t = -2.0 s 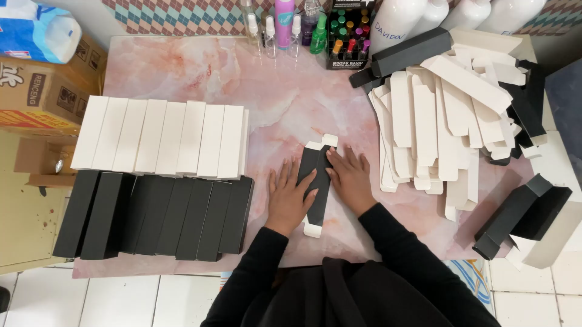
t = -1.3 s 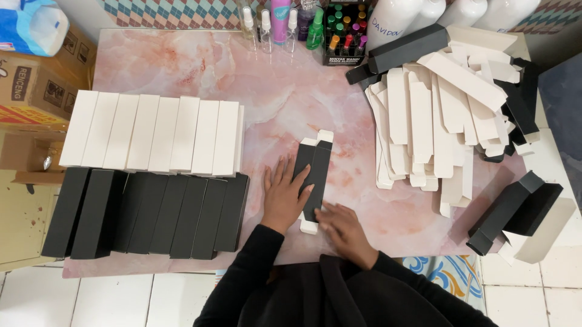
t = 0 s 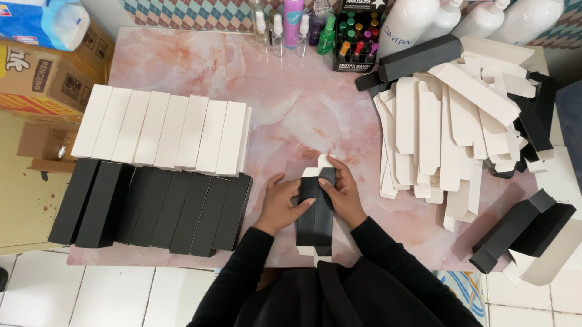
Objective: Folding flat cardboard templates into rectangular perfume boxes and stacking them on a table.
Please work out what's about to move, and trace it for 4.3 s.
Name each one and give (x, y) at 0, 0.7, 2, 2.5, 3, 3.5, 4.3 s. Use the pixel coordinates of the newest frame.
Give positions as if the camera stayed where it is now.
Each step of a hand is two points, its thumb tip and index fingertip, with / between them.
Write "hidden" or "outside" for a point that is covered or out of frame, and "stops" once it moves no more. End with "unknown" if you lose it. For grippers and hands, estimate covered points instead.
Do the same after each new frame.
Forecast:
black cardboard perfume box: (316, 209) (313, 215) (304, 220) (305, 157) (310, 190) (310, 207) (310, 219)
left hand: (315, 202)/(309, 180) (309, 186)/(305, 174) (309, 192)/(303, 183) (305, 189)/(296, 173) (306, 189)/(293, 196) (307, 191)/(295, 162) (309, 190)/(307, 178)
right hand: (323, 179)/(330, 157) (318, 184)/(324, 164) (314, 186)/(315, 185) (331, 171)/(342, 172) (336, 168)/(332, 156) (319, 177)/(315, 171) (312, 185)/(316, 188)

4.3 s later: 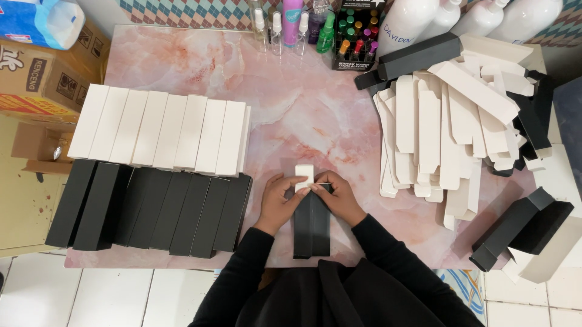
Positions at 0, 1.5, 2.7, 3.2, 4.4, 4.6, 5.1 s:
black cardboard perfume box: (311, 219) (305, 199) (327, 215) (331, 219) (310, 208) (316, 216) (330, 223)
left hand: (310, 190)/(307, 178) (296, 186)/(275, 160) (328, 230)/(328, 209) (333, 231)/(323, 219) (310, 226)/(285, 190) (320, 228)/(294, 195) (332, 240)/(329, 222)
right hand: (313, 185)/(317, 188) (328, 190)/(325, 186) (338, 231)/(335, 211) (345, 232)/(351, 219) (332, 244)/(350, 213) (334, 241)/(332, 214) (342, 236)/(336, 223)

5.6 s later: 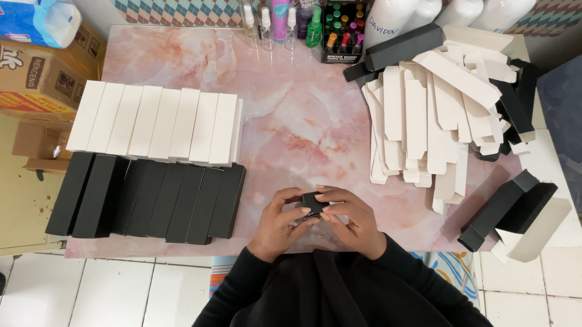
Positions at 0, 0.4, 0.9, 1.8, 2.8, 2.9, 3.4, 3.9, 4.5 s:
black cardboard perfume box: (314, 204) (310, 201) (312, 198) (314, 192) stops
left hand: (319, 217)/(309, 209) (316, 214)/(307, 206) (316, 242)/(307, 189) (317, 235)/(304, 195) (315, 235)/(306, 189) (315, 234)/(306, 183) (313, 234)/(309, 188) (316, 233)/(320, 199) (315, 233)/(307, 188)
right hand: (322, 213)/(323, 211) (323, 216)/(315, 209) (315, 182)/(327, 152) (318, 177)/(322, 150) (310, 205)/(313, 156) (309, 201)/(317, 156) (332, 151)/(328, 149) (310, 196)/(318, 155) (316, 186)/(318, 154)

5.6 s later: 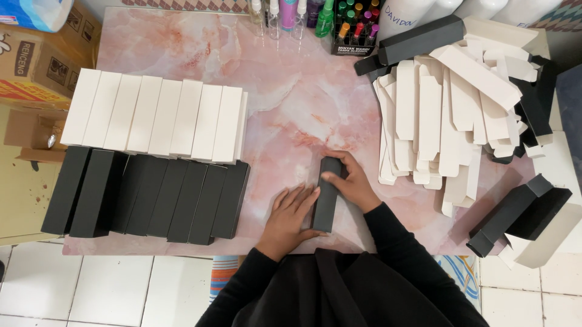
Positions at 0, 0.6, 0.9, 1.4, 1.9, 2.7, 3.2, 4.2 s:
black cardboard perfume box: (326, 194) (335, 197) (331, 201) (231, 201) (108, 200) (115, 192) stops
left hand: (324, 235)/(319, 187) (317, 228)/(312, 199) (319, 244)/(314, 214) (229, 247)/(208, 244) (116, 242)/(86, 249) (160, 231)/(154, 231) (221, 215)/(202, 189) (338, 221)/(349, 197)
right hand: (324, 174)/(327, 151) (355, 172)/(359, 164) (353, 171)/(356, 165) (250, 171)/(248, 161) (124, 199)/(114, 171) (187, 178)/(188, 165) (223, 198)/(234, 169) (333, 215)/(331, 215)

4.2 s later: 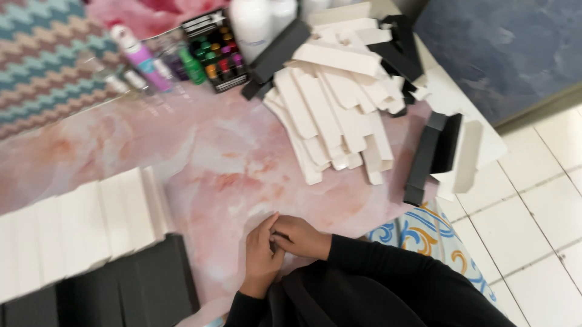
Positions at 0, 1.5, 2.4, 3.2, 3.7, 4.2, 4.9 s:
flat black cardboard box template: (424, 158) (428, 146) (269, 213) (270, 203) (271, 202) (262, 201) (271, 198)
left hand: (279, 240)/(276, 214) (421, 170)/(415, 144) (265, 207)/(236, 186) (269, 203)/(254, 182) (268, 203)/(253, 182) (258, 203)/(238, 181) (267, 206)/(255, 185)
right hand: (272, 237)/(271, 237) (424, 162)/(425, 157) (268, 194)/(261, 168) (269, 175)/(275, 175) (289, 221)/(297, 219) (271, 222)/(270, 187) (270, 183)/(271, 182)

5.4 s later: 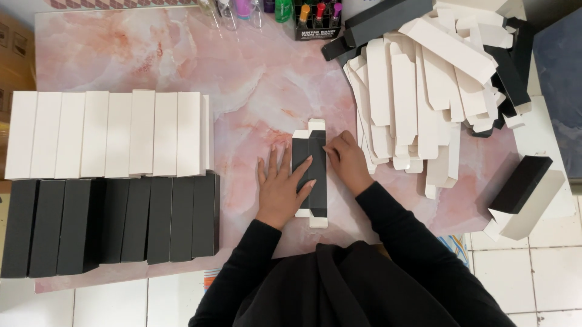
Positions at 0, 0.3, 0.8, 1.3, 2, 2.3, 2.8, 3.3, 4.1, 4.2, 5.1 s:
left hand: (314, 181)/(311, 157) (314, 180)/(311, 156) (315, 182)/(311, 157) (307, 177)/(302, 153) (309, 178)/(311, 159) (310, 179)/(302, 153) (298, 175)/(296, 149) (313, 177)/(297, 150) (312, 177)/(309, 155) (312, 177)/(309, 155) (310, 178)/(303, 152)
right hand: (325, 146)/(330, 149) (327, 189)/(331, 190) (328, 200)/(331, 190) (319, 180)/(322, 153) (317, 150)/(321, 147) (307, 136)/(313, 136) (305, 182)/(297, 160) (332, 233)/(329, 233) (322, 146)/(328, 148) (323, 153)/(330, 155) (320, 197)/(330, 170)

